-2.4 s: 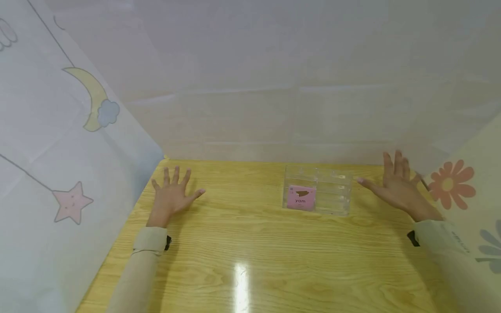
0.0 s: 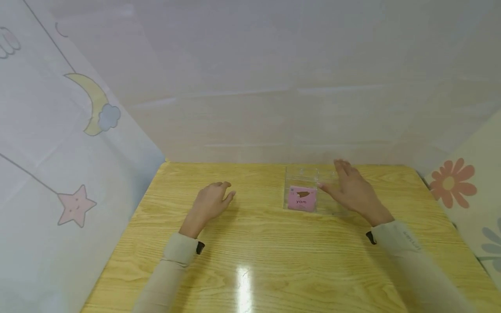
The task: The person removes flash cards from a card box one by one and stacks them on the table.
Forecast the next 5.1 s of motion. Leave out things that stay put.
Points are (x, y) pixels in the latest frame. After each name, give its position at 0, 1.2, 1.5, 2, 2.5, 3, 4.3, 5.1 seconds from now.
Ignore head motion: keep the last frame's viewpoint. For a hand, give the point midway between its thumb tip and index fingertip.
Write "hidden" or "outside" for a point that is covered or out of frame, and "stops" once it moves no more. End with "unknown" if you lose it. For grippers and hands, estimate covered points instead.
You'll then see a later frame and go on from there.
left hand: (237, 190) (253, 191) (256, 190) (268, 189) (276, 189) (285, 190) (309, 195) (309, 192)

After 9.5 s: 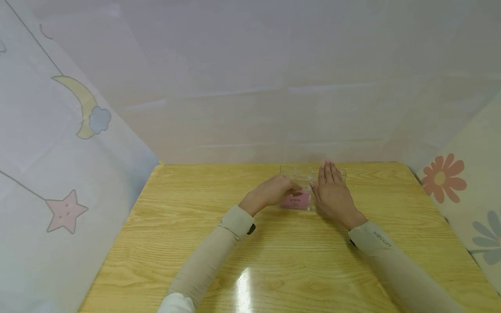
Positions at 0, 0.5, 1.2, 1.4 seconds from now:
pink yam flash card: (295, 197) (293, 193) (288, 186) (286, 185)
left hand: (305, 194) (299, 187) (291, 177) (287, 175)

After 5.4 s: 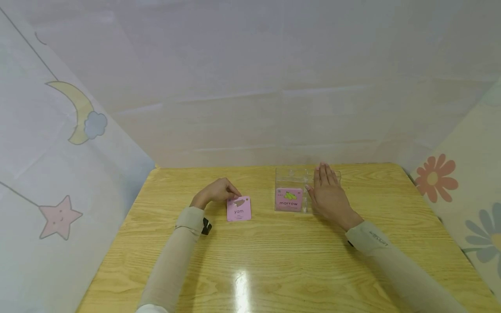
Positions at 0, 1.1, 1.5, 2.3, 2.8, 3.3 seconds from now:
left hand: (242, 198) (242, 197) (244, 193) (251, 187) (258, 186) (266, 182)

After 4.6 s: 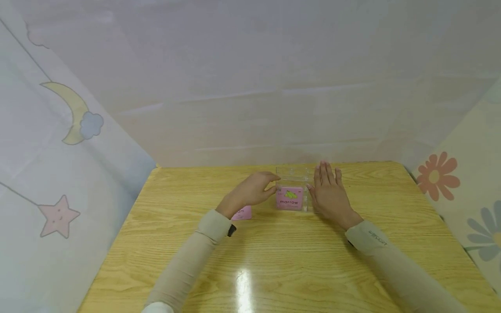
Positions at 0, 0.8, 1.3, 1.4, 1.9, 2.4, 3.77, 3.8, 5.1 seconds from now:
left hand: (285, 184) (298, 189) (303, 194) (303, 194) (301, 194) stops

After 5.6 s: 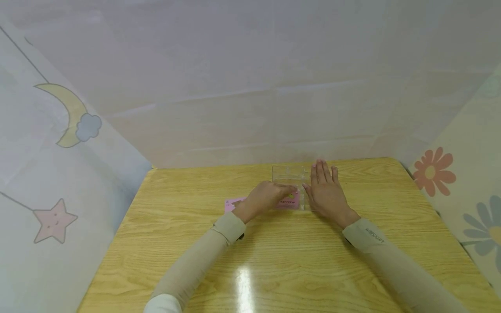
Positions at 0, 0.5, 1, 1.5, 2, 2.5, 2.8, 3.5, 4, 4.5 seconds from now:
pink marrow flash card: (288, 200) (288, 200) (287, 199) (288, 199) (287, 197) (286, 194) (285, 193) (279, 186) (264, 182) (253, 182)
left hand: (298, 193) (298, 194) (298, 195) (298, 195) (297, 193) (295, 188) (294, 187) (284, 180) (268, 175) (256, 175)

